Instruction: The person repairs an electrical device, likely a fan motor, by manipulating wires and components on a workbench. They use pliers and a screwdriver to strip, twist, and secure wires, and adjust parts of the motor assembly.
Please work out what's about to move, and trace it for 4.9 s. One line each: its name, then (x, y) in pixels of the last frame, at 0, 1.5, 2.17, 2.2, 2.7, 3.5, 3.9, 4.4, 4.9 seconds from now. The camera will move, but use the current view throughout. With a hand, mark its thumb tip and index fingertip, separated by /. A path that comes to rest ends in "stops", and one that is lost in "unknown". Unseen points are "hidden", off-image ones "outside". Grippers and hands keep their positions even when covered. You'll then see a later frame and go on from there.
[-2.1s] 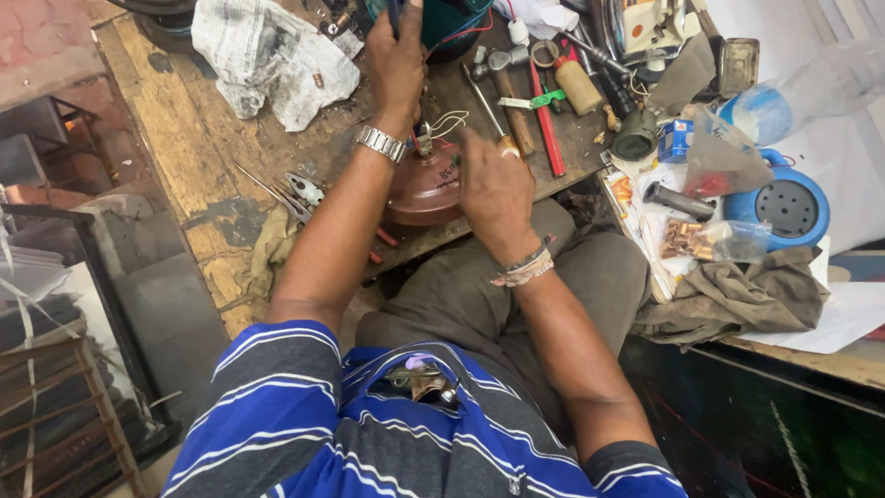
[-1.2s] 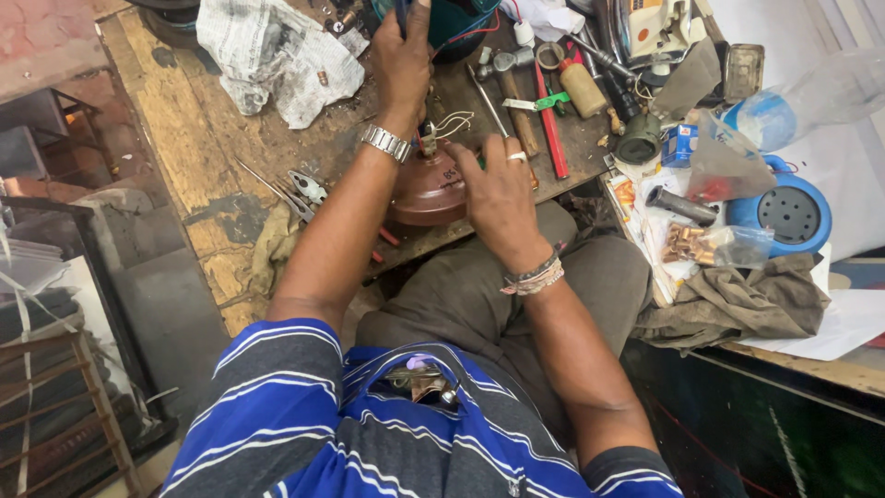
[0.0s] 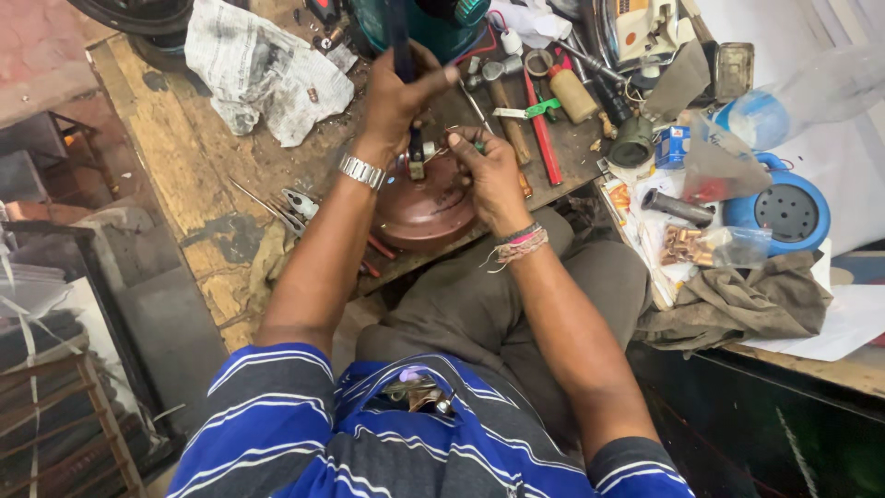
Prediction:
small green-handled screwdriver: (477, 144) (468, 162) (472, 167) (473, 167) (451, 178) (439, 183) (438, 185) (435, 183) (438, 176)
left hand: (449, 71)/(429, 72) (451, 46)/(434, 67) (446, 46)/(434, 60) stops
right hand: (453, 138)/(450, 136) (441, 165)/(445, 158) (452, 167)/(458, 159) (453, 169)/(456, 159) (455, 181)/(441, 166) (442, 182)/(441, 172) (440, 189)/(439, 174) (438, 187)/(441, 173) (441, 175)/(433, 164)

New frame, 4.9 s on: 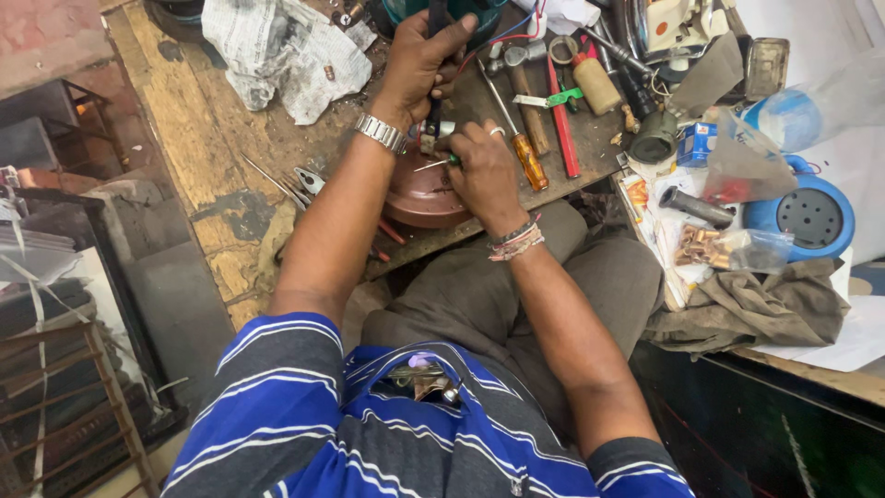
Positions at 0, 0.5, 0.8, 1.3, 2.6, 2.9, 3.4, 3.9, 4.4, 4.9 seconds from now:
small green-handled screwdriver: (449, 160) (455, 161) (459, 168) (492, 153) (464, 163) stops
left hand: (467, 22)/(454, 35) (465, 22)/(451, 37) (454, 14)/(450, 38) (443, 3)/(441, 35) stops
right hand: (453, 160)/(444, 148) (444, 156)/(447, 151) (454, 162)/(451, 143) (490, 166)/(495, 144) (466, 175)/(469, 159) (462, 176)/(473, 165) (467, 177)/(471, 164) (464, 168)/(479, 162) (474, 173)/(478, 160) (472, 175)/(476, 159)

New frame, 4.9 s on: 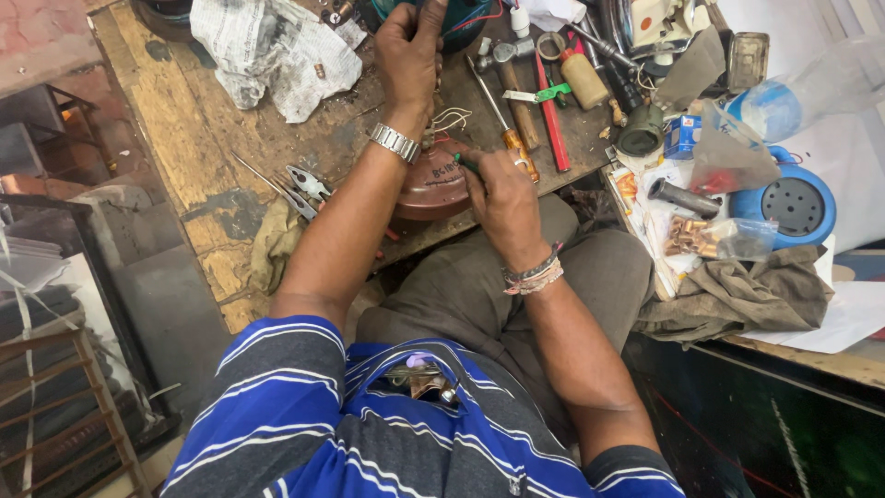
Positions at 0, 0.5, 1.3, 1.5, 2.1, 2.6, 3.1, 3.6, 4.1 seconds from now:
small green-handled screwdriver: (460, 159) (459, 159) (459, 157) (462, 159) (462, 148) (463, 139) (473, 82) (468, 85) (494, 122)
right hand: (466, 172)/(469, 156) (465, 173)/(467, 157) (453, 167)/(470, 156) (455, 165)/(476, 156) (457, 160)/(477, 161) (457, 169)/(471, 164) (514, 142)/(516, 130) (484, 117)/(482, 111) (502, 127)/(518, 110)

